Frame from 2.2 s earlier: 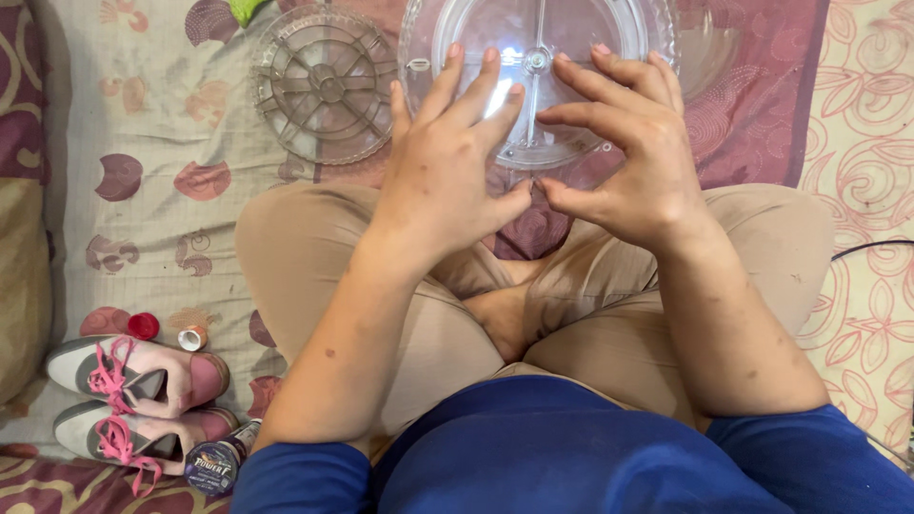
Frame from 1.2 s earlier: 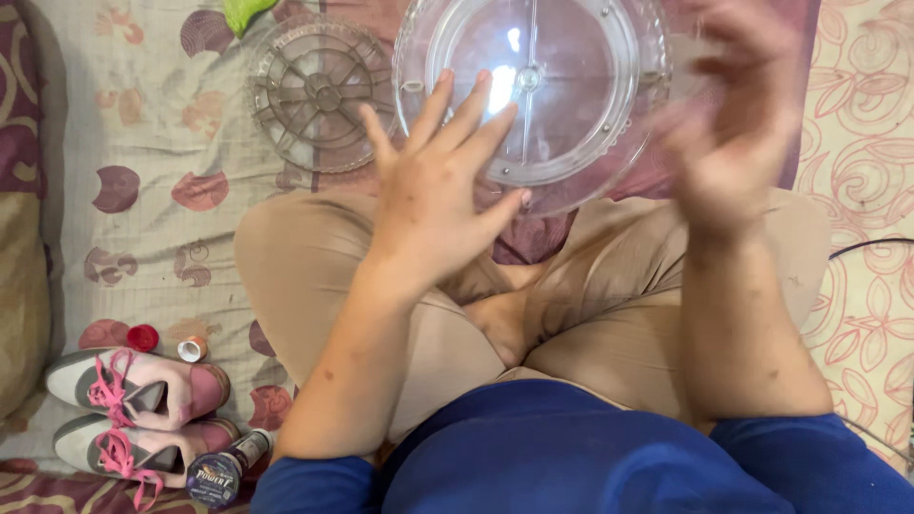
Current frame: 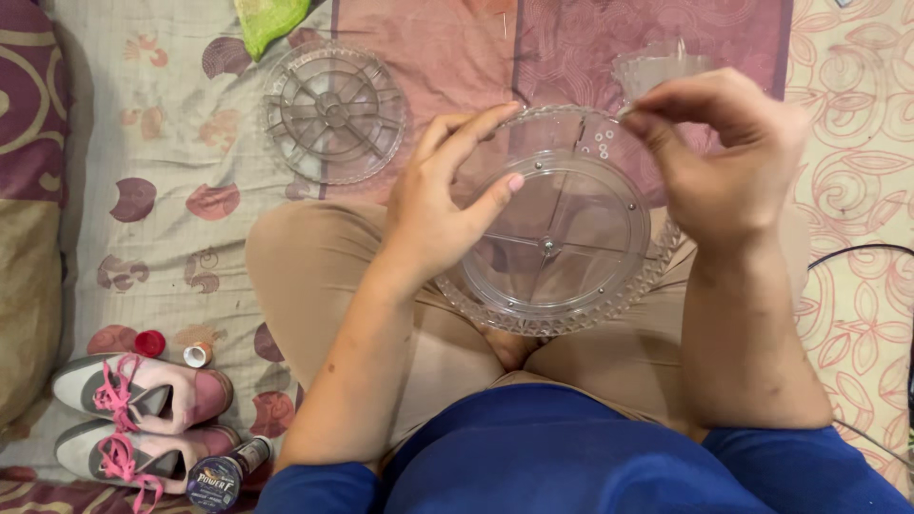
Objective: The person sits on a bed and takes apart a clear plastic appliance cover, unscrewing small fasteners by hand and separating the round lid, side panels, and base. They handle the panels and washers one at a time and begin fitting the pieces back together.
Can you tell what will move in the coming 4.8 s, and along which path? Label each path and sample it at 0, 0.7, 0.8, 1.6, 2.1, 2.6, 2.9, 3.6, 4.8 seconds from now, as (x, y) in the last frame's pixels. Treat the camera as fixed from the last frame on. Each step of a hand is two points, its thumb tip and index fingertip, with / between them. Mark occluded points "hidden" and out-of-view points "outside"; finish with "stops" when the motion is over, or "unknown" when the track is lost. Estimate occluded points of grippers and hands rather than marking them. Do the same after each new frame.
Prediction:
clear plastic organizer frame with round base and divider panels: (554, 221) (555, 216) (559, 220) (546, 224) (539, 228) (535, 226) (525, 219) (494, 199) (486, 102)
left hand: (517, 185)/(511, 108) (514, 183)/(498, 108) (522, 171)/(501, 111) (542, 144)/(546, 106) (542, 150)/(537, 118) (536, 137)/(533, 116) (526, 122)/(526, 99) (458, 99)/(455, 88) (444, 188)/(446, 182)
right hand: (635, 116)/(647, 105) (578, 131)/(585, 115) (577, 135)/(588, 103) (573, 136)/(582, 98) (561, 133)/(590, 95) (555, 121)/(565, 67) (547, 110)/(559, 41) (531, 178)/(506, 178) (536, 104)/(541, 84)

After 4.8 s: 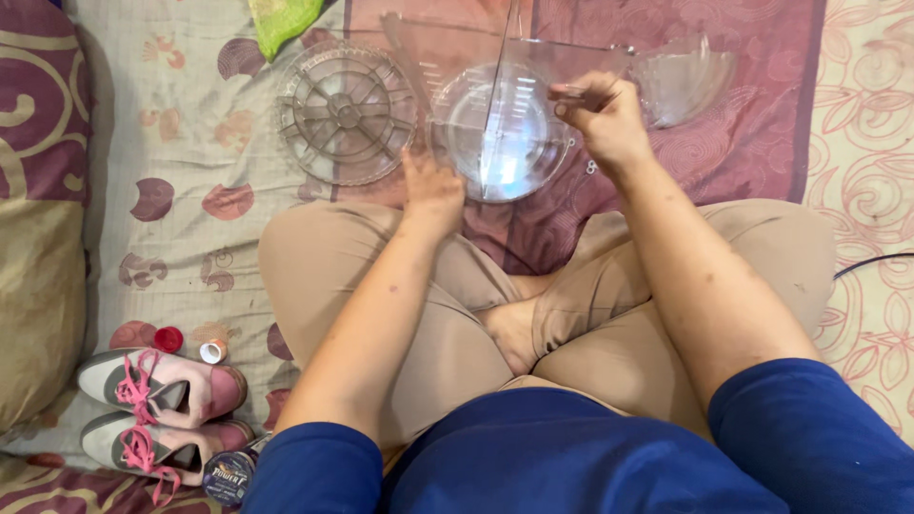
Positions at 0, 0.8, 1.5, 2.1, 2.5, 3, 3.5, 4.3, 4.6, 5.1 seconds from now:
clear quarter-circle shelf tray: hidden (688, 84) (694, 72) (565, 206) (533, 154) (537, 151) (535, 149) (556, 124) stops
left hand: (457, 186)/(459, 180) (495, 198)/(470, 203) (495, 189)/(480, 177) (493, 190)/(481, 144) (491, 192)/(484, 143) (496, 189)/(491, 140) (494, 185)/(491, 143) (505, 187)/(507, 140) (492, 179)/(489, 159) (534, 197)/(526, 180)
right hand: (551, 103)/(556, 82) (682, 86)/(721, 97) (707, 70)/(719, 78) (590, 178)/(578, 179) (549, 148)/(544, 155) (539, 142)/(537, 148) (538, 140)/(535, 148) (620, 117)/(619, 108) (594, 152)/(600, 146) (558, 182)/(555, 185)

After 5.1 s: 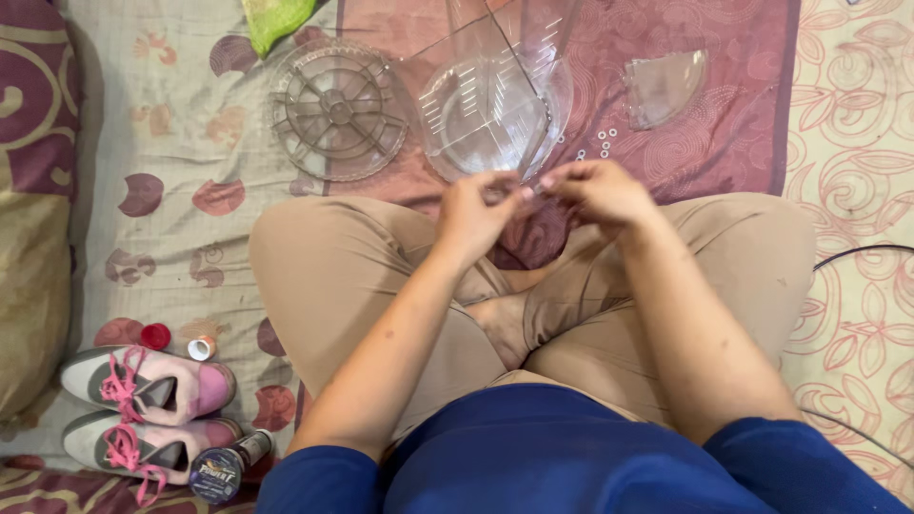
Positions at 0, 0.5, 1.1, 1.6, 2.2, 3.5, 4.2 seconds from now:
clear plastic organizer frame with round base and divider panels: (493, 89) (493, 89) (489, 93) (490, 92) (494, 95) (497, 101) (509, 118)
clear quarter-circle shelf tray: (550, 114) (550, 114) (545, 120) (545, 123) (550, 117) hidden (539, 155)
small white ring washer: (534, 188) (490, 153) (501, 154) (509, 161) (525, 169) hidden (544, 160)
left hand: (524, 194)/(517, 178) (494, 152)/(490, 146) (501, 157)/(496, 148) (507, 159)/(503, 157) (522, 167)/(518, 164) (502, 210)/(511, 201) (515, 230)/(521, 208)
right hand: (548, 181)/(545, 184) (569, 136)/(561, 138) (553, 135)/(541, 137) (556, 133)/(547, 140) (560, 124)/(552, 131) (585, 145)/(581, 137) (561, 132)/(559, 128)

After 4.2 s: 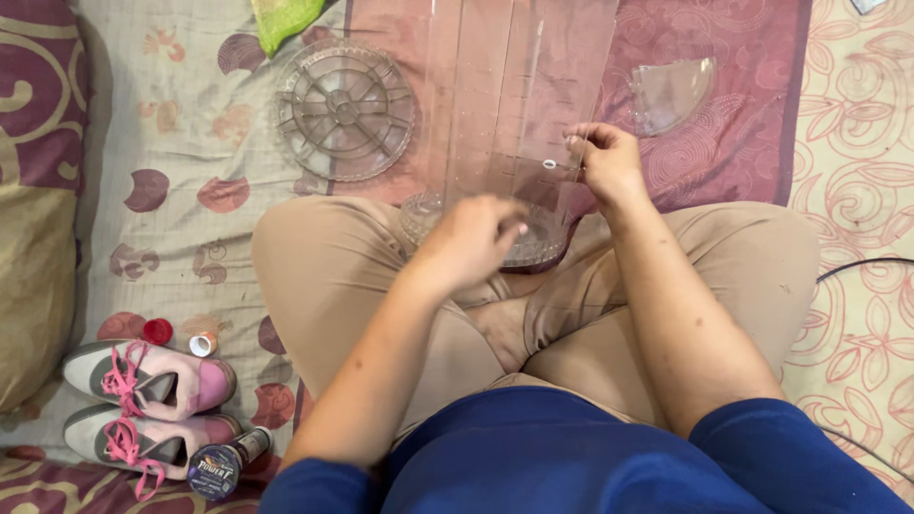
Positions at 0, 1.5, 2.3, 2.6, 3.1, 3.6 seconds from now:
clear plastic organizer frame with round base and divider panels: (514, 121) (508, 127) (492, 141) (494, 142) (495, 146) (489, 137)
clear quarter-circle shelf tray: (543, 160) (527, 170) (519, 181) (517, 184) (517, 188) (514, 178)
small white ring washer: (548, 164) (536, 173) (523, 184) (524, 188) (520, 192) (518, 184)
small white ring washer: (523, 226) (489, 169) (489, 169) (492, 171) (495, 177) (487, 164)
left hand: (517, 234)/(524, 212) (481, 168)/(474, 172) (486, 170)/(483, 170) (490, 170)/(487, 174) (496, 176)/(493, 177) (476, 193)/(472, 182)
right hand: (566, 136)/(564, 132) (551, 165)/(527, 167) (542, 170)/(512, 170) (547, 170)/(518, 171) (544, 175)/(519, 168) (540, 168)/(517, 164)

